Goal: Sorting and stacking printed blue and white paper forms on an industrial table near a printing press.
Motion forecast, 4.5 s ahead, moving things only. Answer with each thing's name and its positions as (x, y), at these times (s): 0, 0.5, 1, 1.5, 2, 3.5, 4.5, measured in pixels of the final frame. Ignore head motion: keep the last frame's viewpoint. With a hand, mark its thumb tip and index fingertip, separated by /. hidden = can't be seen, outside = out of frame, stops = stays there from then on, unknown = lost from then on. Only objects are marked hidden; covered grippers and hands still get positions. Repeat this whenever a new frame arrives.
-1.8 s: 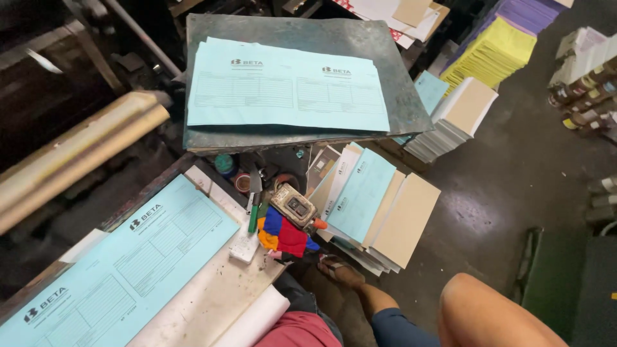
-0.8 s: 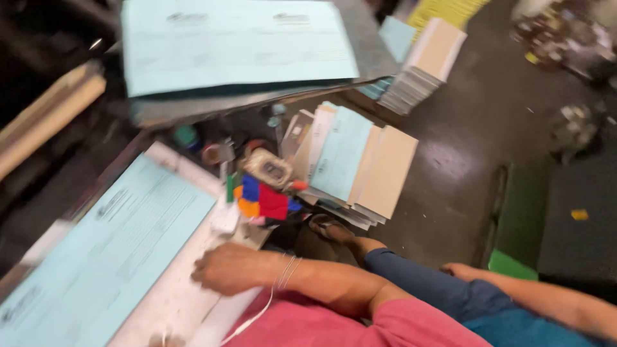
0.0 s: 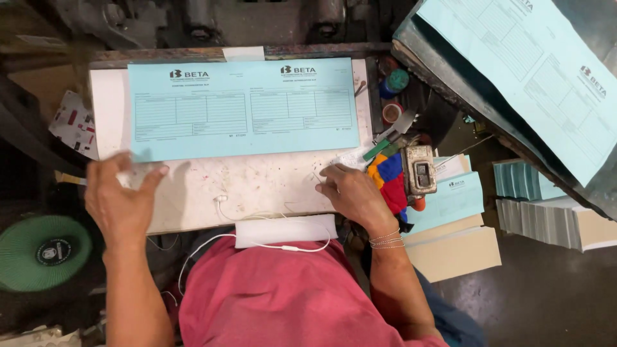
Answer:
blue printed paper form: (530, 72) (530, 72) (530, 72) (530, 72) (530, 72) (530, 72) (299, 6)
left hand: (167, 173)/(133, 160) (192, 170)/(131, 129) (198, 175)/(131, 136) (198, 171)/(136, 133) (188, 170)/(134, 133) (194, 150)/(136, 113) (98, 67)/(72, 34)
right hand: (319, 187)/(325, 177) (431, 106)/(439, 97) (549, 16)/(581, 10) (454, 74)/(498, 33) (595, 153)/(597, 146) outside (390, 51)/(385, 47)

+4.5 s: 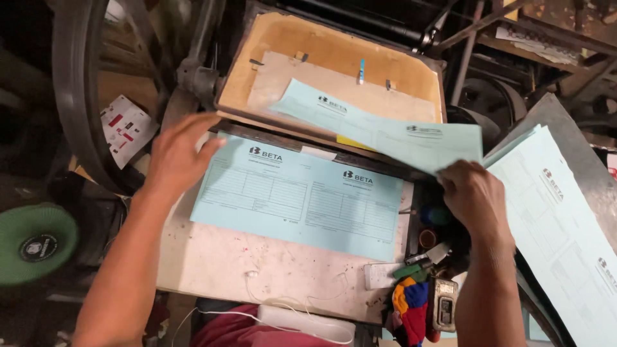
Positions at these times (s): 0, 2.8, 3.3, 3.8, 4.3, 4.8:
blue printed paper form: (378, 128) hidden hidden (349, 93) (304, 196) (342, 202)
blue printed paper form: (564, 236) (547, 214) (502, 232) (415, 149) (347, 101) hidden
right hand: (444, 178)/(441, 173) outside (464, 243)/(463, 232) (476, 206)/(471, 200) (399, 129)/(395, 119) (498, 193)/(533, 176)

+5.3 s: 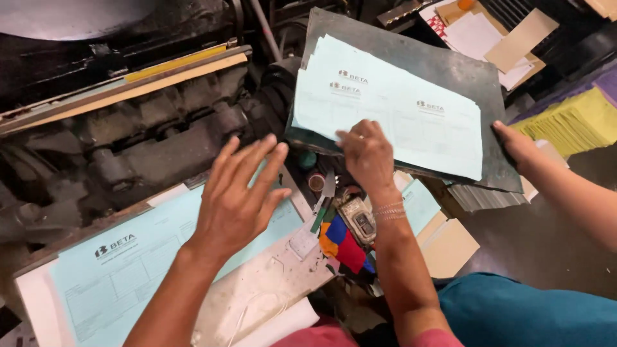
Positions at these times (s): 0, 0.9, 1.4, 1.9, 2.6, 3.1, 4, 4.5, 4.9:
blue printed paper form: hidden (169, 221) (177, 239) (172, 239) (172, 239) hidden hidden hidden hidden
blue printed paper form: (388, 125) (129, 135) hidden hidden (154, 176) (153, 250) (148, 246) (148, 246) hidden
blue printed paper form: hidden (371, 110) (371, 110) (372, 120) (185, 127) (140, 130) (133, 126) (128, 124) (166, 230)
blue printed paper form: hidden hidden hidden hidden (369, 117) (369, 117) (362, 119) (233, 118) (146, 119)
left hand: (289, 194)/(287, 149) (76, 296)/(87, 265) (144, 324)/(89, 308) (198, 236)/(164, 208) (88, 218)/(96, 203) (146, 339)/(67, 326) (241, 209)/(219, 179) (123, 180)/(92, 151) (107, 314)/(101, 284)
right hand: (340, 140)/(339, 126) (228, 116)/(223, 114) (260, 133)/(256, 108) (337, 139)/(332, 127) (267, 129)/(262, 129) (213, 123)/(187, 110) (326, 144)/(317, 137) (309, 138)/(302, 136) (221, 118)/(215, 114)

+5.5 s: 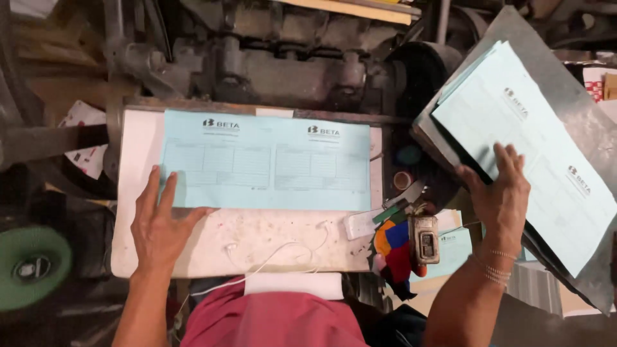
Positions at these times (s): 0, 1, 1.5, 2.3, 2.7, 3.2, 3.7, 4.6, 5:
blue printed paper form: hidden (279, 75) (266, 176) (278, 171) (278, 171) (278, 171) hidden hidden hidden
blue printed paper form: (525, 154) (356, 80) (286, 54) (287, 41) (287, 34) (278, 142) (263, 170) (269, 172) (269, 172)
blue printed paper form: hidden (535, 158) (535, 158) (538, 189) (423, 127) (299, 68) (298, 55) (297, 24) (281, 100)
blue printed paper form: hidden hidden hidden hidden (535, 161) (535, 161) (535, 161) (465, 159) (335, 85)
left hand: (208, 211)/(173, 174) (225, 100)/(220, 75) (189, 224)/(173, 192) (345, 140)/(325, 57) (297, 102)/(300, 83) (173, 165)/(190, 148) (210, 227)/(177, 184) (355, 144)/(358, 142) (215, 110)/(216, 88)
right hand: (461, 166)/(494, 143) (433, 133)/(428, 129) (360, 79)/(354, 66) (464, 173)/(470, 159) (463, 190)/(460, 183) (376, 93)/(374, 88) (393, 126)/(401, 102) (438, 190)/(430, 182) (411, 132)/(405, 129)

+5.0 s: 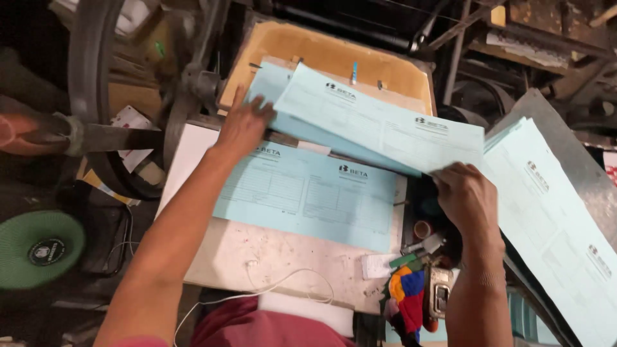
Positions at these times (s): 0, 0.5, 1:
blue printed paper form: (323, 130) (295, 185) (302, 186)
blue printed paper form: (378, 123) (340, 94) hidden
left hand: (262, 130)/(268, 111) (228, 221)/(218, 180) (245, 229)/(233, 188)
right hand: (440, 176)/(435, 173) (399, 133)/(392, 118) (493, 219)/(522, 202)

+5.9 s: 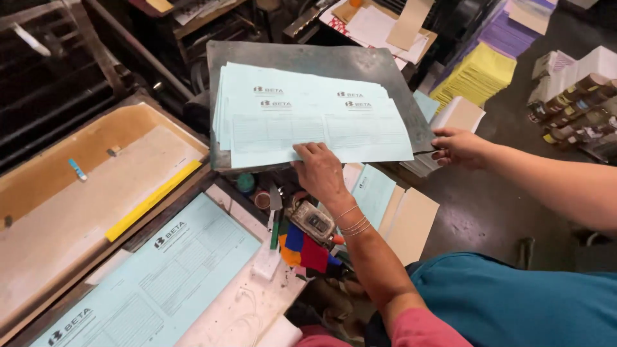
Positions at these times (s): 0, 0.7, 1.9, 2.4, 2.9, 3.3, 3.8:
blue printed paper form: (320, 132) (307, 130) (153, 193) (66, 218) stops
blue printed paper form: hidden hidden (236, 144) (236, 144) (263, 135) (226, 176) (186, 188)
left hand: (150, 328)/(87, 310) outside unknown
right hand: (296, 163)/(295, 147) (292, 147)/(285, 142) (228, 176)/(218, 177) (145, 194)/(132, 190) (273, 162)/(266, 150) (243, 190)/(233, 190) (282, 178)/(280, 178)

